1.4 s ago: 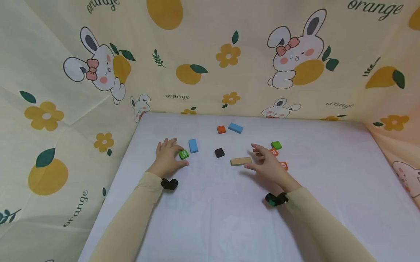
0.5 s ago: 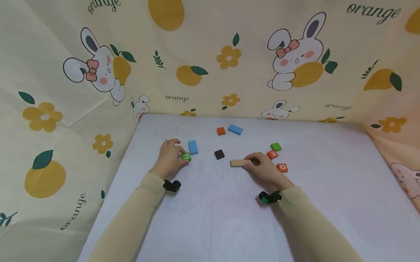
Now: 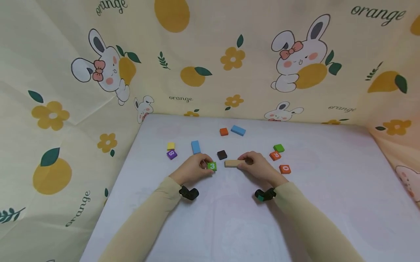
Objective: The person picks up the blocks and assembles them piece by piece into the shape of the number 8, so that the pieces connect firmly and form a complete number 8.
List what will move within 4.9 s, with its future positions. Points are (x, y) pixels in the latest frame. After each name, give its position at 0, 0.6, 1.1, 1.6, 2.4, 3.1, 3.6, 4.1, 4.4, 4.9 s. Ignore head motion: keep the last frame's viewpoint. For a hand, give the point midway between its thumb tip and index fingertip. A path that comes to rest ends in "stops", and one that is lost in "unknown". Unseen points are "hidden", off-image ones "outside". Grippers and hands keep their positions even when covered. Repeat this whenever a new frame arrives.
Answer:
left hand: (217, 168) (221, 172) (221, 170) (221, 168) (222, 168) (227, 152) (225, 151) (220, 152) stops

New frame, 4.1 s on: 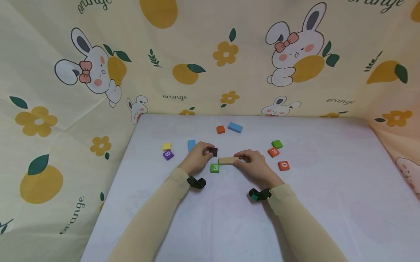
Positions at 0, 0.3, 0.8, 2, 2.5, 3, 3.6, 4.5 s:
orange square block with 0: (283, 166) (283, 166) (283, 166) hidden (283, 165) (283, 165) (283, 163) (243, 151)
right hand: (238, 159) (238, 159) (238, 159) (275, 156) (287, 162) (287, 166) (288, 163) (246, 152)

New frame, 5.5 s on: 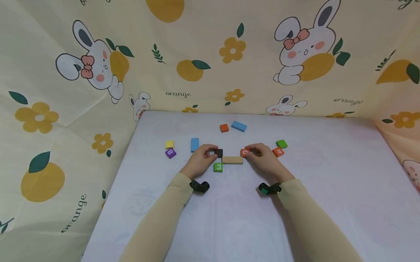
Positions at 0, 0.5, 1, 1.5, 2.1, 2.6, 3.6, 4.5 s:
orange square block with letter R: (278, 152) (278, 152) (278, 152) (278, 152) (277, 152) (278, 152) (262, 160) (246, 167)
right hand: (249, 152) (249, 153) (265, 147) (284, 149) (283, 153) (282, 153) (267, 162) (251, 168)

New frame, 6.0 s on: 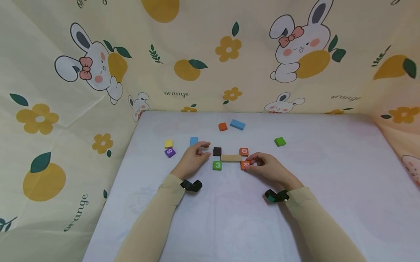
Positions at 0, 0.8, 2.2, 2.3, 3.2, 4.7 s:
purple square block with number 8: (170, 152) (170, 152) (176, 149) (184, 147) (215, 141) (219, 143)
left hand: (213, 148) (173, 152) (179, 151) (187, 150) (219, 140) (222, 140)

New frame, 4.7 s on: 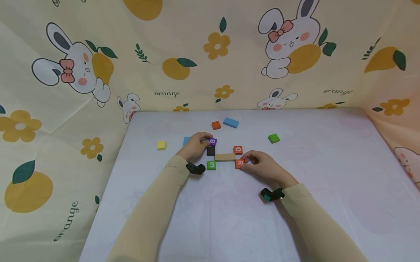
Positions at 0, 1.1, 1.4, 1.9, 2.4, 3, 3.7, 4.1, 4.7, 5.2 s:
plain green square block: (274, 138) (274, 138) (274, 138) (273, 137) (273, 138) (255, 138) (241, 138) (236, 141) stops
right hand: (245, 163) (249, 157) (265, 142) (278, 138) (278, 140) (261, 139) (248, 135) (243, 137) stops

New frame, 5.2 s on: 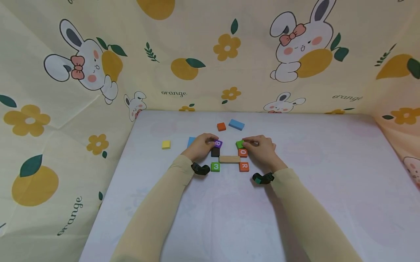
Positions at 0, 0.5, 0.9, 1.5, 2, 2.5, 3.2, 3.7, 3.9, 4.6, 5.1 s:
light blue rectangular block: (191, 141) (191, 141) (191, 141) (192, 144) (192, 144) (192, 144) (192, 144) (211, 135) (223, 133) (229, 138) (230, 139)
left hand: (221, 141) (220, 140) (206, 138) (196, 147) (196, 147) (195, 147) (193, 146) (210, 136) (223, 134) (230, 137) (232, 137)

